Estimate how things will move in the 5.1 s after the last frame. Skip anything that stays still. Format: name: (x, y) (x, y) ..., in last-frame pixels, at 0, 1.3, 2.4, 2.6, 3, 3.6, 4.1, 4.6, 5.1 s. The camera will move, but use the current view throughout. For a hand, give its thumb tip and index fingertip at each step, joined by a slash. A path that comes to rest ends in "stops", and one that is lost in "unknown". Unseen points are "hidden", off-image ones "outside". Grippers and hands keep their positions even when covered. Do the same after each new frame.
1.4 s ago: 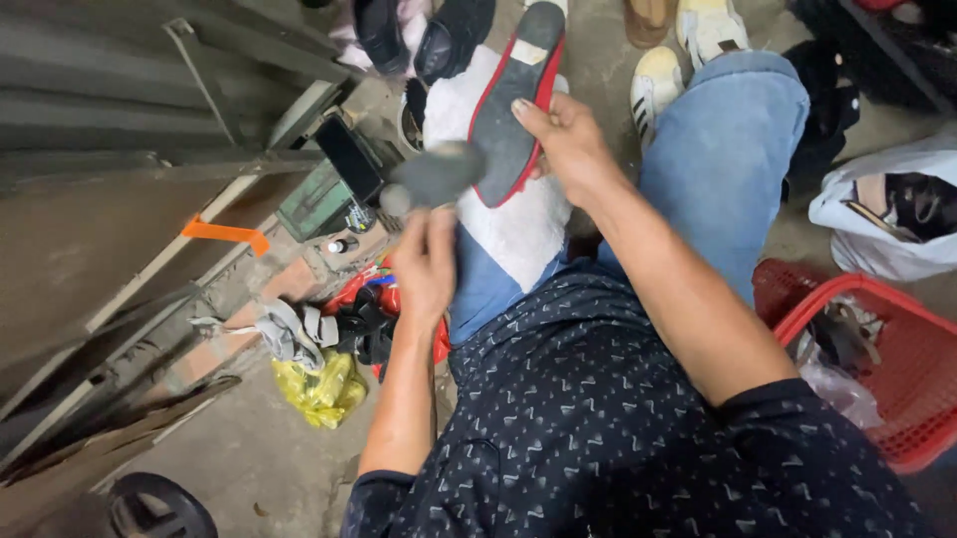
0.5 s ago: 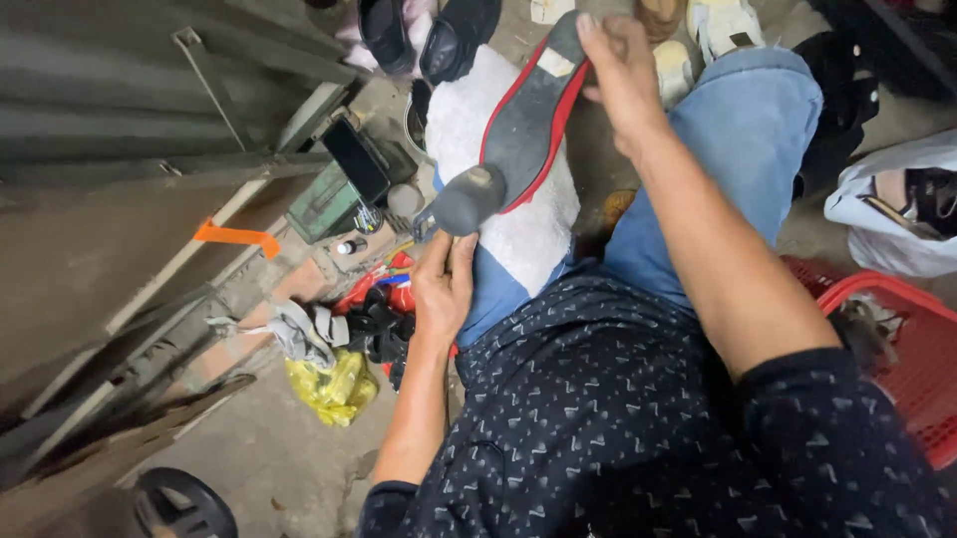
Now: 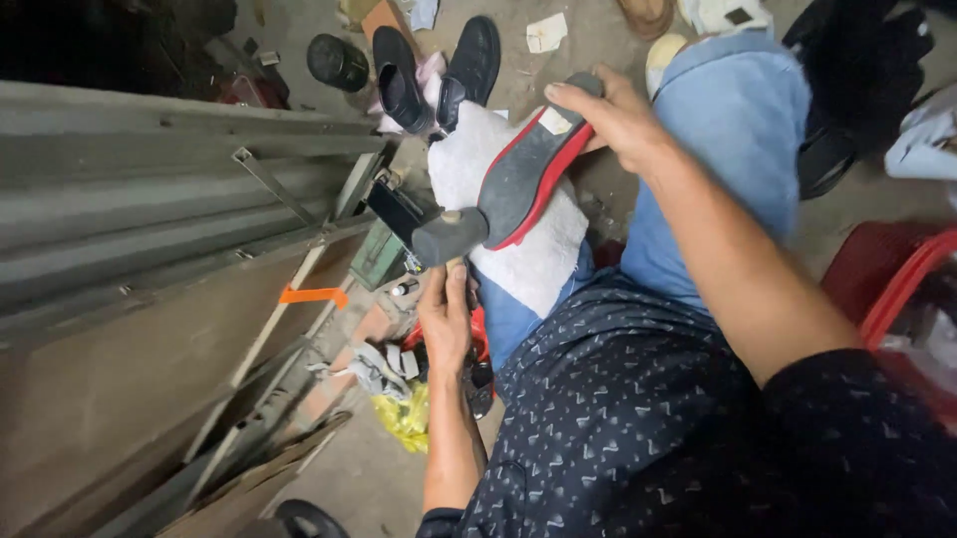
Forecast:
red flat shoe with dark sole: (538, 158) (523, 189) (457, 191) (458, 184) (455, 178) (437, 168) (444, 167) (458, 182) (435, 141)
black rubber mallet: (450, 238) (422, 246) (402, 214) (426, 218) (441, 208) (416, 210) (412, 210) (482, 220) (365, 226)
left hand: (457, 268)/(471, 279) (435, 279)/(452, 289) (419, 251)/(429, 249) (438, 253)/(448, 262) (453, 244)/(454, 234) (436, 240)/(441, 242) (433, 242)/(440, 242) (485, 257)/(483, 254) (387, 260)/(393, 256)
right hand: (551, 89)/(599, 68) (571, 163)/(588, 150) (478, 180)/(509, 176) (479, 174)/(511, 173) (493, 225)/(483, 163) (465, 212)/(453, 157) (479, 211)/(465, 154) (466, 166)/(487, 152) (406, 118)/(422, 126)

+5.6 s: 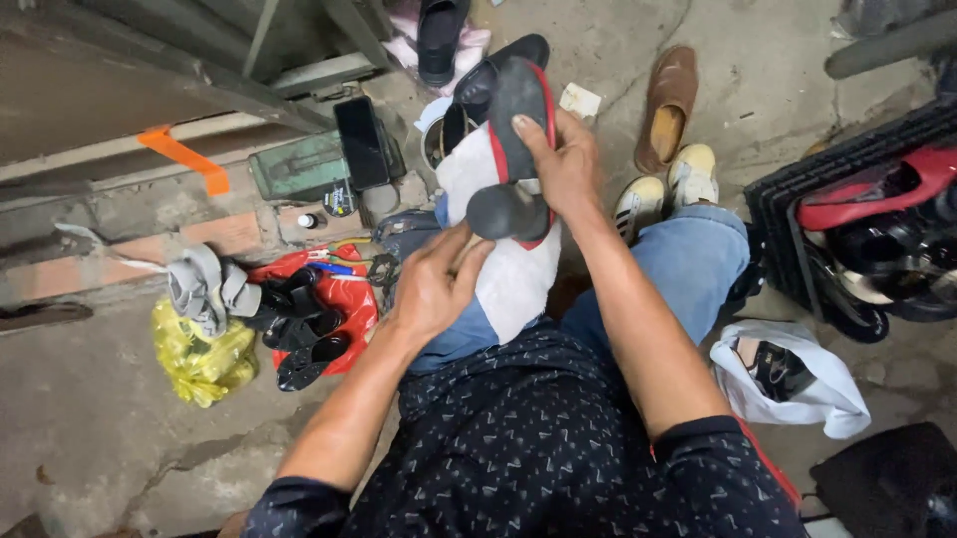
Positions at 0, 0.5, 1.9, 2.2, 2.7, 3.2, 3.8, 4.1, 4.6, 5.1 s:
red flat shoe with dark sole: (522, 146) (529, 153) (581, 129) (583, 131) (584, 134) (586, 133) (586, 138) (586, 132) (583, 137) (583, 165)
black rubber mallet: (507, 214) (515, 253) (488, 247) (494, 246) (498, 247) (512, 237) (523, 233) (502, 228) (503, 242) (481, 228)
left hand: (494, 243)/(490, 232) (490, 282)/(494, 260) (470, 287)/(472, 269) (475, 289)/(477, 275) (480, 289)/(482, 271) (494, 272)/(492, 245) (506, 269)/(504, 238) (488, 266)/(467, 295) (485, 277)/(487, 256) (463, 272)/(468, 258)
right hand: (515, 116)/(526, 131) (530, 127)/(538, 141) (558, 136)/(581, 141) (559, 136)/(582, 144) (561, 137)/(583, 146) (566, 135)/(590, 142) (578, 143)/(598, 130) (576, 138)/(597, 122) (571, 142)/(593, 125) (552, 159)/(546, 177)

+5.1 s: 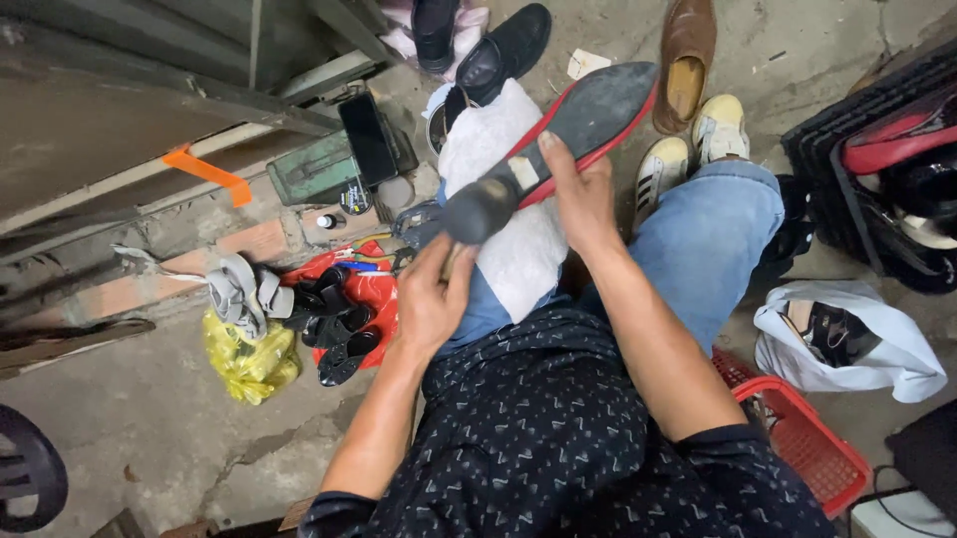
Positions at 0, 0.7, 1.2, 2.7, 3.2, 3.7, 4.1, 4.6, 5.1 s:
red flat shoe with dark sole: (576, 131) (557, 156) (530, 206) (515, 204) stops
black rubber mallet: (480, 209) (518, 242) (486, 218) (467, 212) (471, 215) (472, 211) (470, 215) (478, 221) (459, 231)
left hand: (466, 256)/(470, 242) (493, 275)/(489, 234) (468, 257)/(461, 225) (459, 260)/(464, 259) (466, 257)/(470, 255) (467, 253)/(470, 249) (464, 256)/(468, 245) (475, 257)/(476, 240) (455, 269)/(461, 261)
right hand: (542, 129)/(539, 149) (580, 149)/(619, 88) (531, 208)/(546, 186) (515, 195)/(529, 195) (516, 192)/(530, 196) (512, 190)/(527, 194) (512, 190)/(528, 196) (514, 195)/(530, 199) (514, 199)/(531, 205)

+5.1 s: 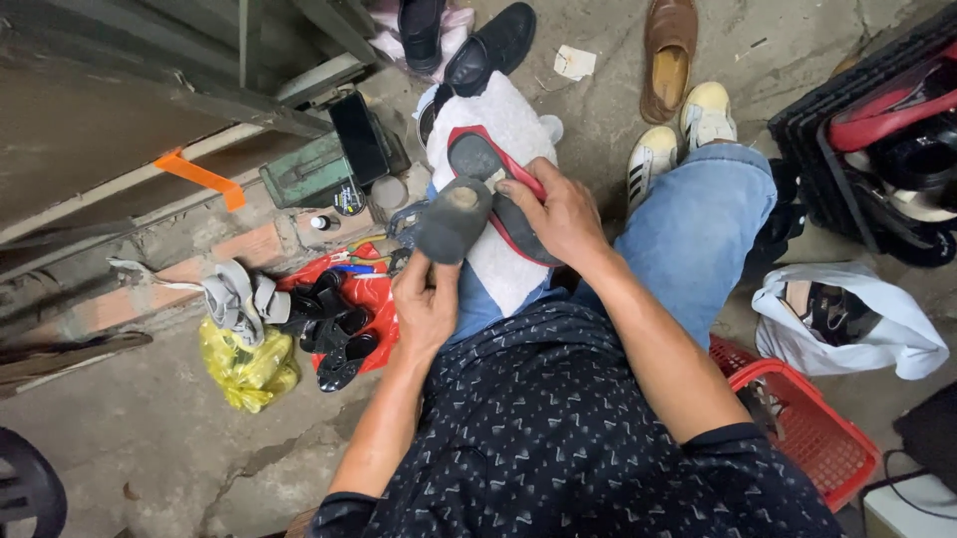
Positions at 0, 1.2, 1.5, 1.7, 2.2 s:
red flat shoe with dark sole: (504, 193) (500, 138) (510, 152) (516, 148) (523, 149)
black rubber mallet: (453, 220) (463, 184) (439, 180) (464, 200) (466, 220)
left hand: (451, 258)/(456, 250) (458, 223)/(459, 229) (443, 219)/(449, 227) (460, 239)/(459, 250) (455, 256)/(459, 239)
right hand: (506, 186)/(524, 193) (498, 132)/(528, 141) (506, 139)/(538, 152) (510, 128)/(539, 150) (495, 136)/(528, 158)

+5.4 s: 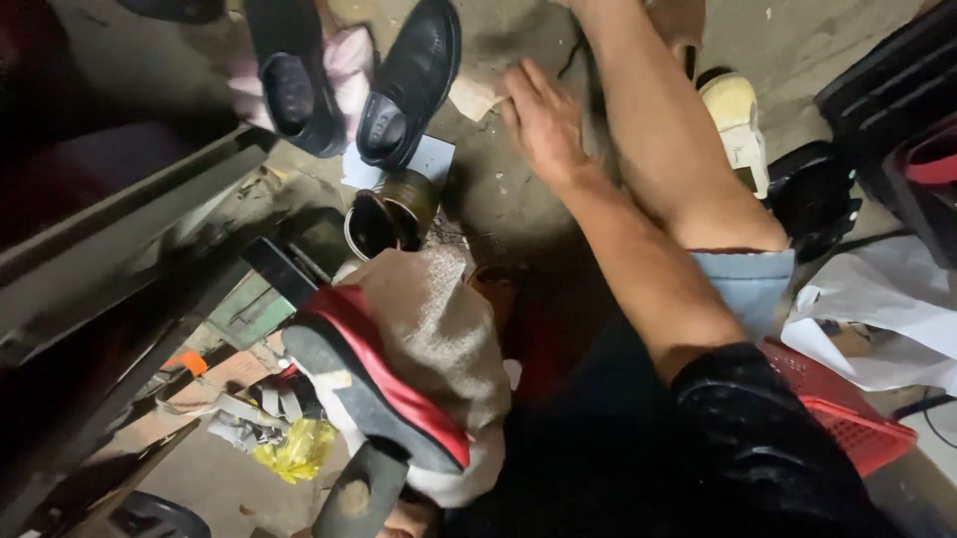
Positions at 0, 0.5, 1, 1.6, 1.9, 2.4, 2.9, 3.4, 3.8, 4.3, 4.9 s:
red flat shoe with dark sole: (374, 386) (374, 386) (374, 386) (374, 386) (374, 386) (374, 386) (374, 386) (374, 386) (430, 357) (445, 292) (545, 260)
black rubber mallet: hidden (356, 502) (355, 501) (350, 518) (345, 526) outside (339, 524) (363, 483) outside (360, 516) (461, 508)
crumpled white paper: (476, 97) (488, 256) (499, 429) (489, 384) (447, 313) (410, 233) (407, 234) hidden hidden hidden hidden
right hand: (510, 97)/(510, 85) (507, 235)/(509, 231) (537, 375)/(534, 394) (518, 341)/(496, 311) (467, 289)/(451, 268) (424, 242)/(411, 215) (435, 262)/(411, 248) (394, 434)/(379, 366) (384, 462)/(379, 396) (422, 361)/(445, 309) (523, 308)/(551, 256)

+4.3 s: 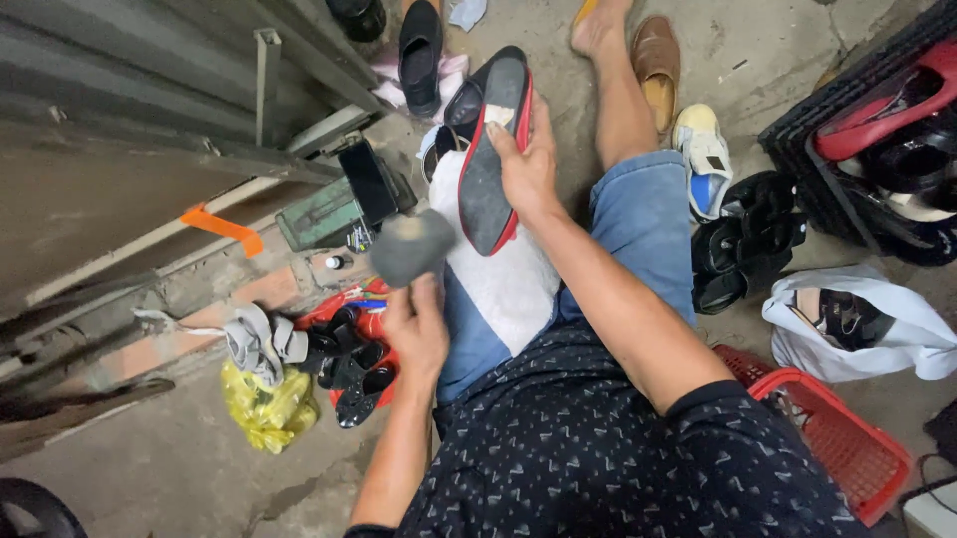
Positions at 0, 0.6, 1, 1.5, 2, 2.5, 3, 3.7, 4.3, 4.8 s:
red flat shoe with dark sole: (496, 155) (562, 157) (587, 153) (550, 156) (533, 199) (539, 203) (495, 191) (513, 208) (499, 193) (509, 205)
black rubber mallet: (411, 247) (500, 236) (510, 223) (503, 222) (466, 223) (433, 237) (416, 312) (414, 274) hidden hidden
wooden shoe brush: (446, 145) (446, 145) (446, 145) (446, 145) (446, 145) (446, 145) (446, 145) (450, 156) (414, 234) (442, 194)
left hand: (424, 281)/(432, 290) (505, 269)/(495, 259) (505, 271)/(502, 237) (494, 262)/(488, 236) (475, 263)/(465, 269) (453, 266)/(452, 268) (422, 339)/(410, 332) (467, 208)/(435, 182) (424, 274)/(420, 272) (448, 231)/(389, 199)
right hand: (493, 125)/(518, 86) (563, 113)/(581, 110) (595, 116)/(613, 121) (566, 98)/(576, 77) (579, 176)/(610, 163) (574, 237)/(591, 202) (538, 212)/(524, 223) (560, 217)/(546, 224) (527, 203)/(514, 223) (538, 213)/(533, 188)

